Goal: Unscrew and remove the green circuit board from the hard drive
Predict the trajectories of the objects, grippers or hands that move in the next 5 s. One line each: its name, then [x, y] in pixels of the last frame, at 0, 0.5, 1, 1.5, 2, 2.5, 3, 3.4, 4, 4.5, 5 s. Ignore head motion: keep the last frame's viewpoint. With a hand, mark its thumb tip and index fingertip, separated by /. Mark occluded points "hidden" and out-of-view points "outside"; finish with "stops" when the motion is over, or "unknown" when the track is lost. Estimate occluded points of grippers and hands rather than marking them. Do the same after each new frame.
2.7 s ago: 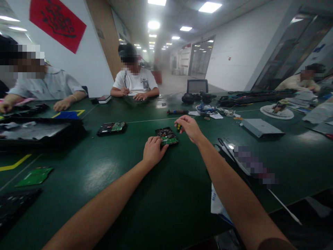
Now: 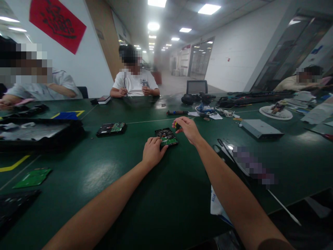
right hand: [177, 119]/[175, 122] [175, 120]/[176, 123] [177, 119]/[176, 122] [179, 118]/[177, 121] [180, 117]/[176, 119] [176, 119]/[176, 120] [175, 122]/[180, 116] stops

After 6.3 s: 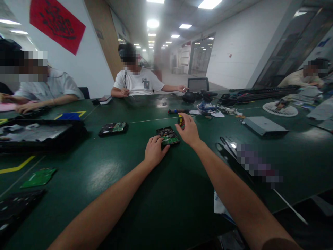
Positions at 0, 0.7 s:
yellow and black screwdriver: [181, 122] [160, 122]
left hand: [168, 145]/[165, 138] [153, 115]/[161, 120]
right hand: [178, 124]/[178, 113] [158, 123]/[157, 121]

